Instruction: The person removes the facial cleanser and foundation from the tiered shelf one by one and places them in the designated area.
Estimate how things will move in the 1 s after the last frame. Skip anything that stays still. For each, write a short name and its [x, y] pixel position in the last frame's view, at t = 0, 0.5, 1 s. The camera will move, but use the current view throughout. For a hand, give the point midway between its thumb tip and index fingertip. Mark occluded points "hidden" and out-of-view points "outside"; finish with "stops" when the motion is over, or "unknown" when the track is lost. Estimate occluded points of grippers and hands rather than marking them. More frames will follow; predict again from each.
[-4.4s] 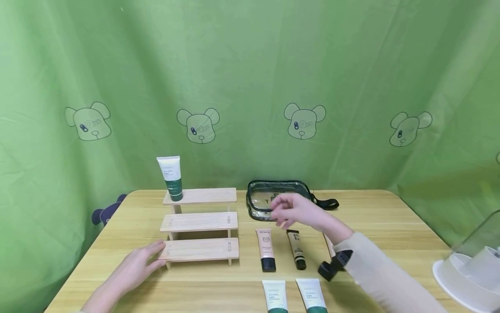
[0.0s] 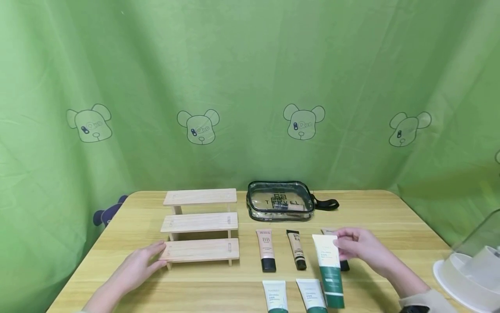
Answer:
white and green facial cleanser tube: [330, 270] [351, 291] [353, 298]
right hand: [342, 241] [363, 270] [364, 280]

